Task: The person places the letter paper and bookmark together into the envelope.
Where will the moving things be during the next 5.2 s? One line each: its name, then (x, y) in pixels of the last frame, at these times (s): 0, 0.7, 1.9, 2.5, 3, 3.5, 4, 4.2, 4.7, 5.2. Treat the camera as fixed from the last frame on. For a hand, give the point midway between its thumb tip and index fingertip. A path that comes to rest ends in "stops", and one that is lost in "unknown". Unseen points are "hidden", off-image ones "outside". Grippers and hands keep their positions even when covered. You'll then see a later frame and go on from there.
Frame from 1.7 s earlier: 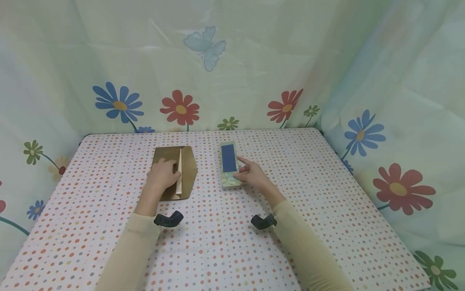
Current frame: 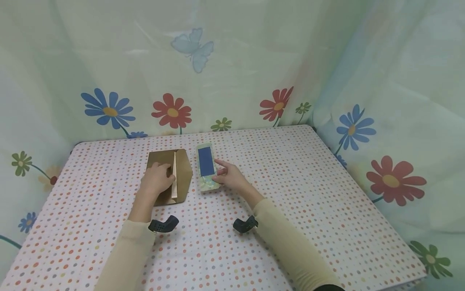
green patterned bookmark with blue panel: (207, 167) (199, 170) (191, 171) (189, 172) (188, 171) (186, 172) (184, 172) (184, 173) (182, 172) (180, 172)
right hand: (223, 168) (215, 171) (207, 172) (206, 174) (205, 174) (204, 174) (202, 174) (202, 174) (199, 174) (197, 174)

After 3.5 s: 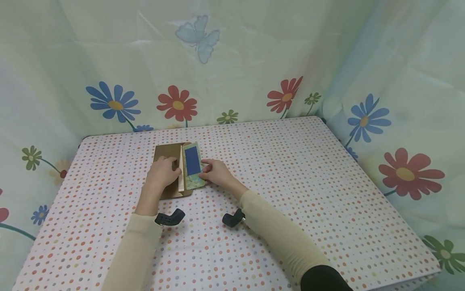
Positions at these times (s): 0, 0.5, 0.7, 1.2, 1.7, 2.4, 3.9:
right hand: (210, 168) (209, 168) (208, 168) (206, 168) (203, 168) stops

